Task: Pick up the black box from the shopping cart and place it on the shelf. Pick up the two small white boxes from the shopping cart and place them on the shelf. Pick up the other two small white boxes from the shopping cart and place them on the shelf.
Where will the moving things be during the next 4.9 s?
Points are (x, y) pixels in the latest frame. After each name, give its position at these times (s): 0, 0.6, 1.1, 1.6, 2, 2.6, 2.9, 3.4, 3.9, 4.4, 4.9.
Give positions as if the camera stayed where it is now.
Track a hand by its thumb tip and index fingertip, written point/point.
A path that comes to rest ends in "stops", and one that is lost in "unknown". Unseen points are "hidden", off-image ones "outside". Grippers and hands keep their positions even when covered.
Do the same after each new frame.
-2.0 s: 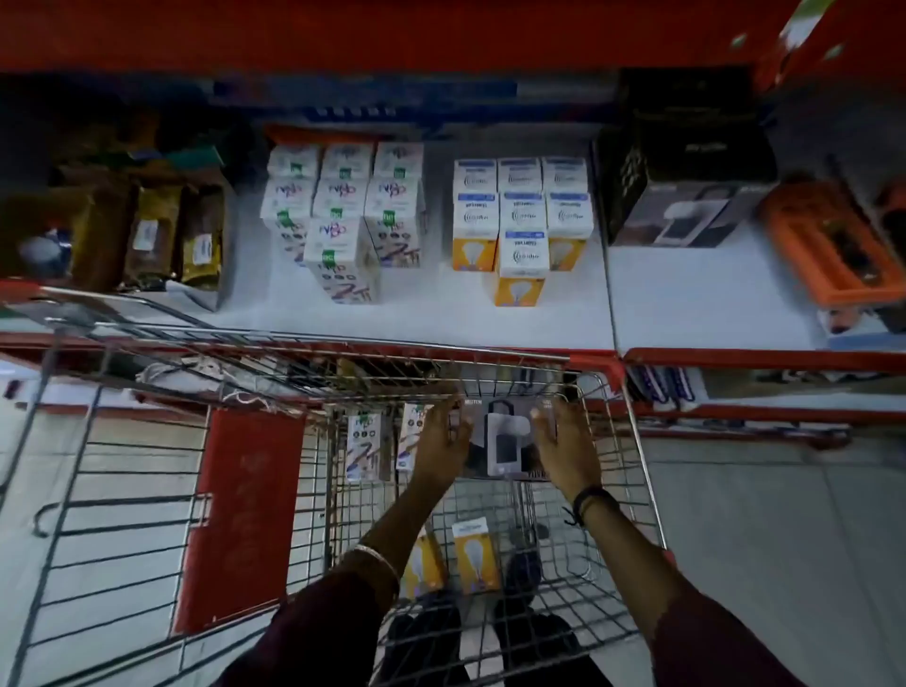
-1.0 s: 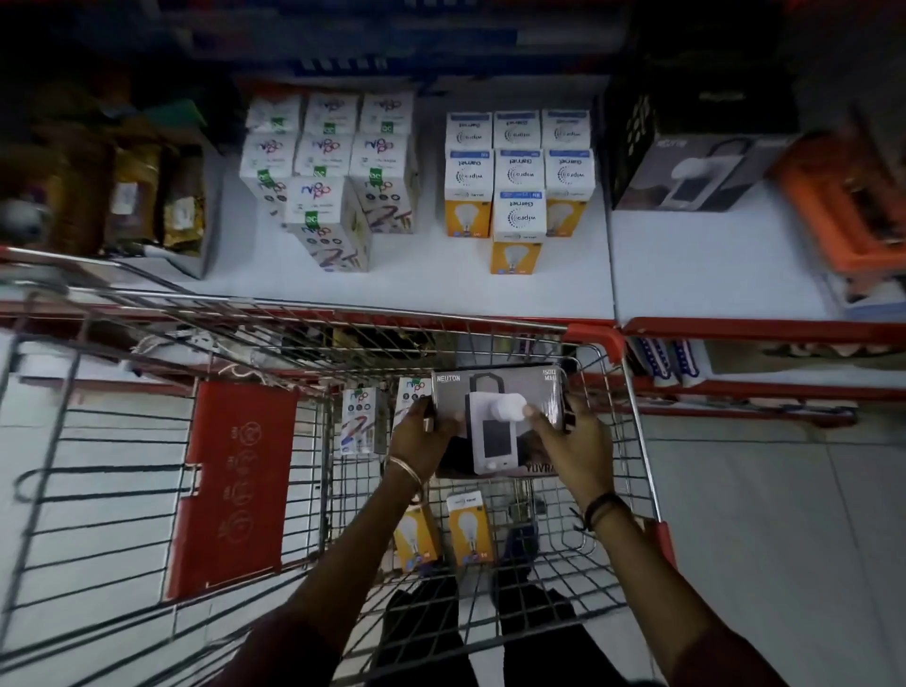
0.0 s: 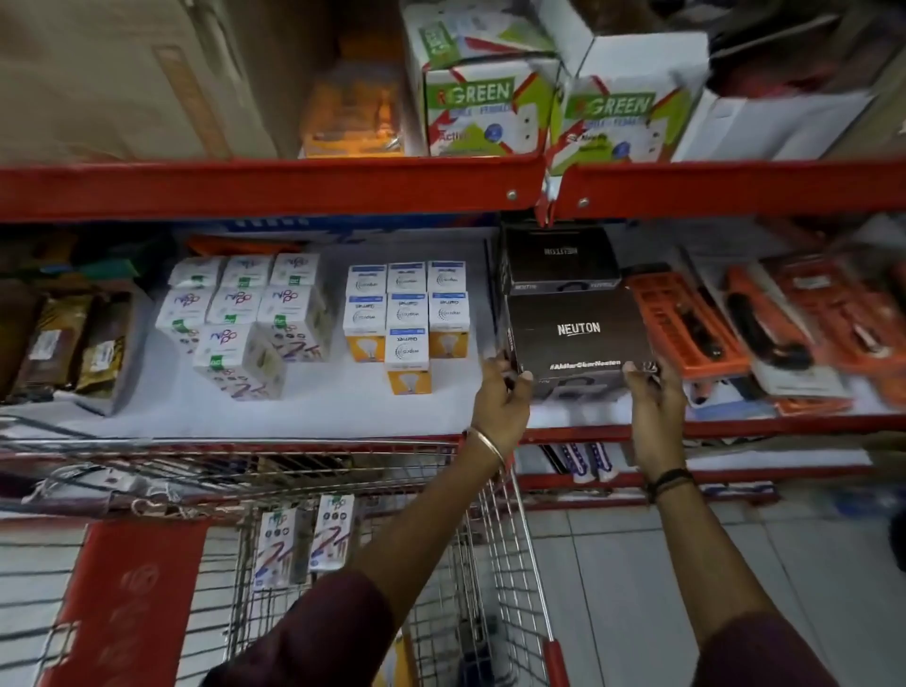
white and yellow Wipro bulb box: (395, 662) (395, 662) (395, 662) (320, 670) (302, 630) (286, 446) (332, 370) (360, 360) (356, 367) stops
white and yellow Wipro bulb box: (389, 665) (389, 665) (389, 665) (388, 665) (386, 607) (438, 439) (461, 361) (455, 358) (464, 358) stops
white Nippo box: (278, 548) (278, 548) (278, 548) (278, 548) (278, 548) (278, 548) (278, 548) (280, 548) (283, 548) (286, 548) (275, 570)
white Nippo box: (333, 531) (333, 531) (333, 531) (333, 531) (333, 531) (333, 531) (333, 531) (333, 531) (333, 531) (325, 528) (315, 557)
left hand: (521, 378)/(517, 367) (490, 424)/(488, 395) (335, 627)/(331, 591) (334, 673)/(322, 643) (310, 651)/(320, 592) (310, 464)/(298, 393) (327, 395)/(331, 349) (342, 381)/(353, 349) (256, 503)/(255, 477) (275, 583)/(282, 500) (267, 583)/(267, 532)
right hand: (629, 364)/(647, 343) (599, 387)/(639, 372) (378, 602)/(400, 565) (375, 659)/(396, 608) (374, 625)/(388, 562) (420, 477)/(436, 403) (453, 387)/(462, 328) (474, 375)/(458, 339) (363, 509)/(360, 484) (319, 556)/(341, 495) (322, 603)/(330, 547)

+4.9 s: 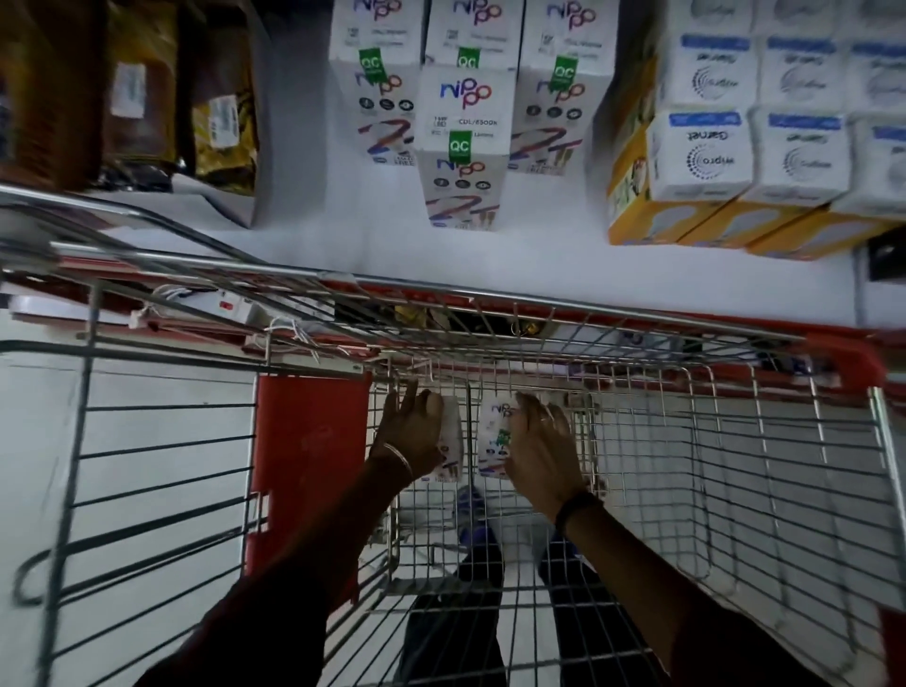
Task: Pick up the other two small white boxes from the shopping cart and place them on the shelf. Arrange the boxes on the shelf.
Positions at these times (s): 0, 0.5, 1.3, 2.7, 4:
white and yellow Wipro bulb box: (682, 176) (682, 176) (682, 176) (682, 176) (701, 175)
white Nippo box: (444, 436) (451, 449) (300, 110) (372, 149) (374, 137)
white Nippo box: (497, 432) (535, 448) (665, 121) (555, 155) (551, 152)
left hand: (441, 451)/(432, 395) (452, 476)/(447, 395) (279, 139)/outside (353, 127)/(363, 160) (696, 174)/(643, 178)
right hand: (510, 483)/(518, 424) (538, 475)/(546, 387) (662, 176)/outside (565, 149)/(556, 191) outside/(854, 200)

